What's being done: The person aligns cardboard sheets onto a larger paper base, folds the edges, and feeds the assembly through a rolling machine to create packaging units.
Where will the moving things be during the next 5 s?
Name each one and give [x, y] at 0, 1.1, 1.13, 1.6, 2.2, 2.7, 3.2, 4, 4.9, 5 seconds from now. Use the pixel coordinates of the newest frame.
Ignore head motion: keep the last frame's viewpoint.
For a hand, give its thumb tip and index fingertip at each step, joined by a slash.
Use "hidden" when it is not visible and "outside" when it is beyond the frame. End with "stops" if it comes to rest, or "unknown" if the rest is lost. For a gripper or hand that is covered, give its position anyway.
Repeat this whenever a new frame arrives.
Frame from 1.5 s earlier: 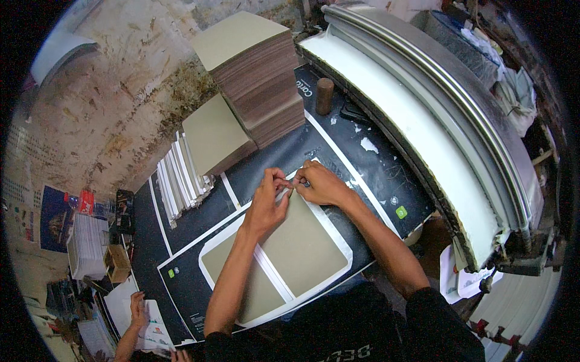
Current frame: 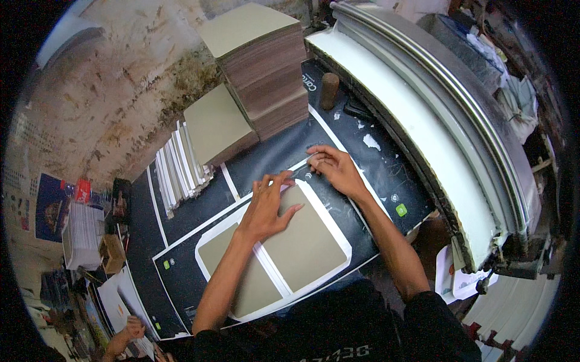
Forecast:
left hand: [299, 209]/[289, 174] [289, 197]/[287, 177] [289, 193]/[286, 172] [289, 182]/[295, 157] [288, 187]/[290, 162] [292, 213]/[292, 188] [295, 185]/[302, 153] [293, 204]/[296, 169] [300, 258]/[276, 220] [298, 256]/[274, 220]
right hand: [312, 163]/[308, 154] [309, 172]/[304, 166] [308, 173]/[303, 167] [306, 183]/[301, 175] [303, 182]/[301, 178] [309, 168]/[305, 164] [310, 188]/[309, 179] [313, 180]/[309, 171] [296, 211]/[278, 179] [298, 218]/[275, 191]

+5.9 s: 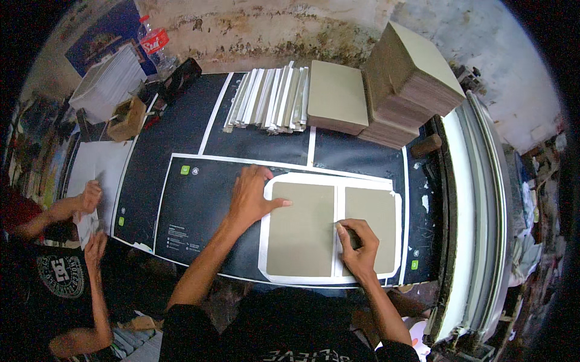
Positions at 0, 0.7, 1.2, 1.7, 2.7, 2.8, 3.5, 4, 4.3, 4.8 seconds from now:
left hand: [286, 203]/[269, 178] [274, 182]/[267, 165] [273, 189]/[264, 162] [270, 184]/[257, 162] [271, 190]/[255, 161] [271, 190]/[254, 160] [268, 189]/[254, 161] [265, 188]/[250, 164] [269, 188]/[253, 161] [289, 221]/[265, 179]
right hand: [340, 229]/[341, 224] [288, 182]/[281, 172] [287, 186]/[281, 178] [284, 188]/[280, 181] [296, 201]/[282, 184] [294, 199]/[282, 182] [286, 189]/[278, 179] [292, 210]/[291, 200] [298, 206]/[284, 191] [298, 196]/[287, 158]

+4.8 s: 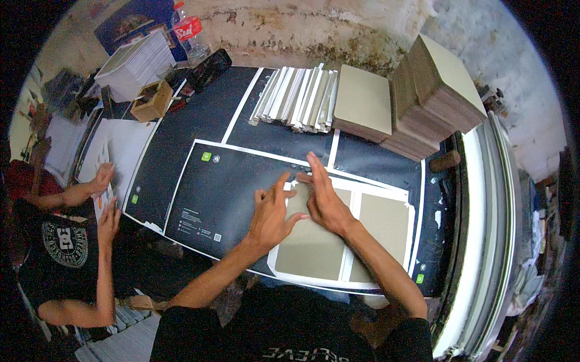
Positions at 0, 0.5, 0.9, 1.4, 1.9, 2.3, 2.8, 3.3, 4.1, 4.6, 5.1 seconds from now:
grey cardboard panels on white paper cover: [351, 236] [350, 237] [350, 239] [349, 236] [349, 239] [324, 241] [308, 234] [309, 224] [305, 229] stops
left hand: [303, 220]/[285, 176] [300, 218]/[284, 174] [304, 219]/[294, 182] [303, 215]/[297, 183] [298, 275]/[282, 284] [258, 274]/[259, 265] [293, 219]/[278, 192] [244, 190]/[247, 167] [363, 208]/[366, 193] [368, 197]/[369, 191] [369, 198]/[382, 186]
right hand: [315, 197]/[309, 158] [304, 206]/[294, 171] [317, 196]/[309, 168] [317, 194]/[311, 179] [337, 220]/[341, 191] [295, 238]/[296, 190] [341, 187]/[336, 183] [400, 224]/[404, 200] [371, 214]/[375, 199] [378, 199]/[377, 197] [379, 205]/[377, 199]

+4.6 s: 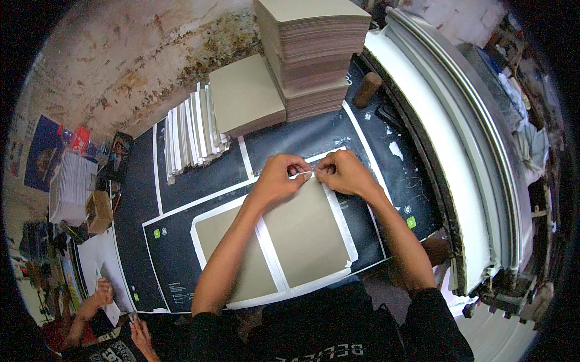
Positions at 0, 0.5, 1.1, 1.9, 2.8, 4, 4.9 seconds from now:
left hand: [309, 177]/[307, 170] [309, 178]/[314, 158] [309, 179]/[316, 152] [309, 195]/[308, 161] [303, 180]/[315, 158] [305, 202]/[308, 175] [308, 184]/[323, 157]
right hand: [320, 172]/[320, 169] [324, 177]/[320, 171] [323, 177]/[322, 171] [327, 181]/[324, 175] [323, 174]/[324, 173] [331, 176]/[329, 168] [329, 182]/[329, 178]

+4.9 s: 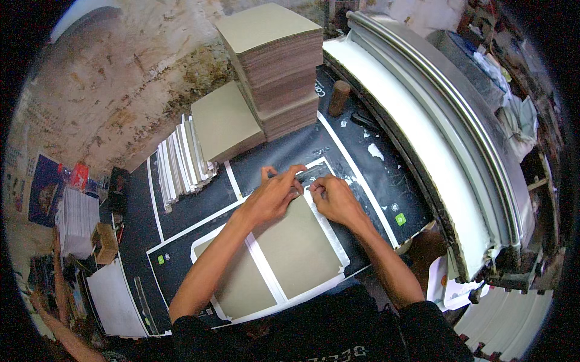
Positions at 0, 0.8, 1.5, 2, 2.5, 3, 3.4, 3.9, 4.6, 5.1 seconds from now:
grey cardboard panels on white paper cover: [262, 264] [263, 259] [261, 259] [258, 267] [217, 286] [173, 287] [169, 287] [161, 291] stops
left hand: [295, 197]/[304, 170] [304, 249]/[281, 209] [283, 268]/[261, 249] [216, 327]/[235, 321] [193, 317]/[190, 316] [155, 313]/[154, 314] [152, 324]/[140, 329] [291, 192]/[286, 184] [301, 147]/[297, 145] [286, 155]/[278, 152]
right hand: [315, 193]/[315, 189] [301, 218]/[302, 173] [302, 220]/[301, 179] [268, 280]/[245, 244] [256, 232]/[246, 228] [298, 190]/[299, 184] [298, 186]/[300, 180] [316, 175]/[315, 169] [306, 141]/[308, 124] [307, 137]/[304, 124]

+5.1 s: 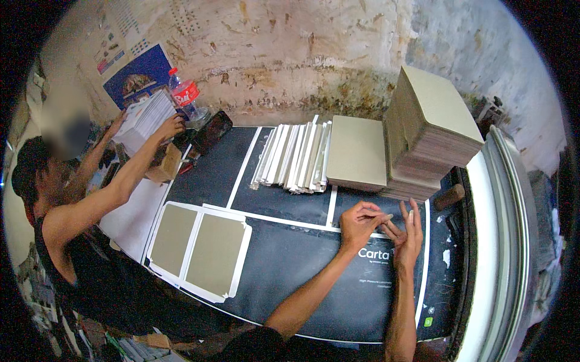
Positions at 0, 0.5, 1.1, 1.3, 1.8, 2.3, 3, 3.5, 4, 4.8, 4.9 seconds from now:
white sheet with colourful print: outside outside outside outside outside outside hidden hidden [539, 281] [536, 275] [535, 276]
left hand: [385, 215]/[379, 207] [383, 213]/[378, 202] [381, 218]/[377, 200] [368, 206]/[362, 195] [359, 189]/[362, 201] [366, 187]/[367, 203] [376, 201]/[374, 217] [534, 290]/[513, 311] [523, 237]/[509, 250] [491, 279]/[507, 261] [492, 283]/[512, 264]
right hand: [412, 214]/[413, 200] [394, 221]/[407, 200] [397, 218]/[401, 207] [393, 216]/[398, 209] [382, 350]/[384, 348] outside unknown

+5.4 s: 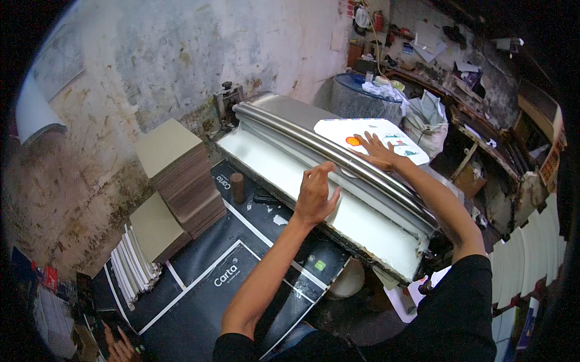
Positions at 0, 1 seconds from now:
left hand: [340, 190]/[336, 165] [347, 175]/[349, 153]
right hand: [353, 155]/[356, 135] [377, 134]/[367, 129]

